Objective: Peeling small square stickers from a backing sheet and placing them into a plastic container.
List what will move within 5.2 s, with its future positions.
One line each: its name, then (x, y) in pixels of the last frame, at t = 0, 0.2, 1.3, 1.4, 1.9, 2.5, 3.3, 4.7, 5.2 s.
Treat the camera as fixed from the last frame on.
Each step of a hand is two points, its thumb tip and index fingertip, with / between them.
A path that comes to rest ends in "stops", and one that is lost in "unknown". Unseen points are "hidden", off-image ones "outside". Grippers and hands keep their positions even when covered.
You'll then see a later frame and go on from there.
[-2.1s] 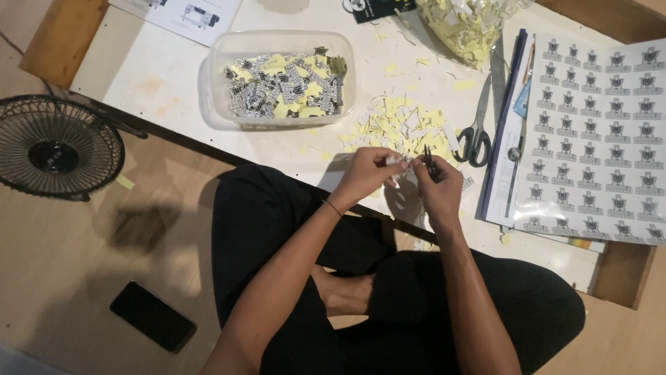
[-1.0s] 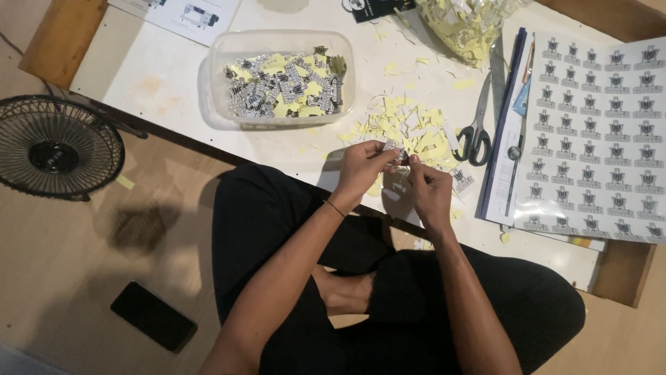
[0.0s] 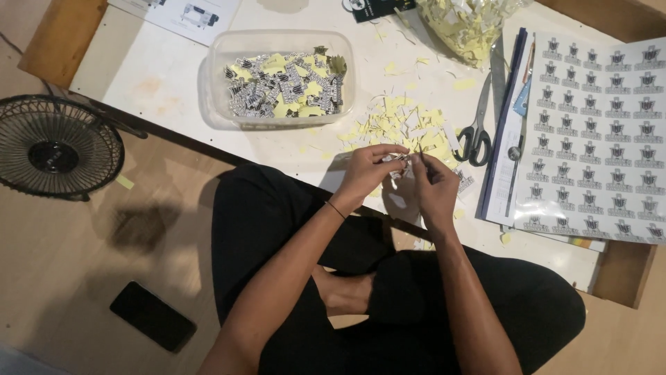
small black thread snips: (421, 157) (415, 157) (411, 160) (411, 160) (413, 160) (411, 161) (410, 161) (399, 165) (402, 162)
small trimmed logo sticker: (396, 160) (402, 165) (402, 167) (402, 167) (403, 167) (402, 168) (391, 151) (381, 148) (386, 144)
left hand: (409, 166)/(408, 152) (402, 156)/(402, 148) (403, 161)/(401, 153) (403, 160)/(401, 153) (403, 161)/(401, 153) (403, 161)/(402, 154) (401, 159)/(395, 150) (393, 152)/(392, 151) (391, 152)/(386, 148)
right hand: (414, 158)/(410, 158) (427, 157)/(408, 174) (418, 156)/(410, 192) (418, 157)/(408, 190) (423, 156)/(413, 190) (418, 155)/(411, 192) (401, 166)/(398, 167) (401, 158)/(404, 197) (411, 159)/(405, 196)

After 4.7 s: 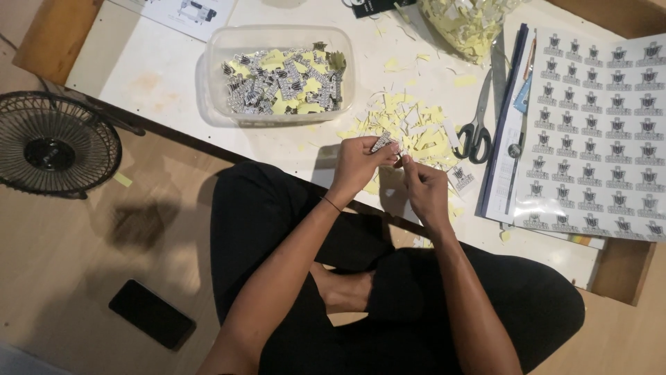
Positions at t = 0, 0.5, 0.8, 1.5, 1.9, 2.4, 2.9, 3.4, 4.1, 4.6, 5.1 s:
small black thread snips: (401, 161) (404, 158) (398, 163) (395, 164) (395, 164) (404, 159) (433, 155) (433, 133) (450, 166) (467, 177) (478, 172)
small trimmed logo sticker: (383, 144) (388, 140) (386, 141) (386, 142) (387, 142) (387, 142) (408, 156) (413, 111) hidden hidden hidden
left hand: (395, 148)/(394, 147) (393, 148)/(388, 144) (391, 148)/(384, 144) (393, 149)/(387, 144) (393, 149)/(388, 144) (395, 150)/(387, 144) (405, 159)/(403, 143) (396, 138)/(401, 138) (404, 159)/(403, 145) (397, 164)/(401, 159) (418, 175)/(417, 158)
right hand: (403, 154)/(406, 194) (413, 155)/(406, 193) (405, 158)/(406, 196) (398, 156)/(410, 199) (398, 156)/(410, 199) (413, 157)/(399, 168) (419, 160)/(420, 165) (416, 125)/(416, 133) (441, 168)/(442, 164) (450, 186)/(461, 175) (455, 172)/(462, 171)

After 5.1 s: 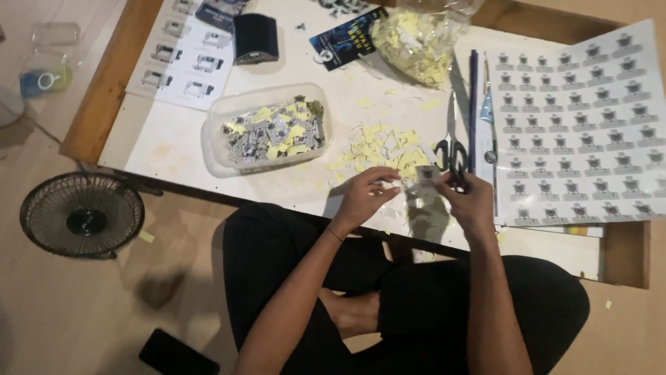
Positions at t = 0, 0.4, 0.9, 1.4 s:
small black thread snips: (458, 179) (434, 176) (408, 176) (393, 177)
square white logo sticker: (427, 174) (395, 187) (370, 168) (352, 162)
left hand: (401, 189)/(398, 175) (407, 205)/(404, 171) (391, 177)/(379, 180) (375, 169)/(373, 169)
right hand: (437, 183)/(444, 181) (406, 180)/(416, 176) (398, 180)/(395, 186) (401, 180)/(386, 181)

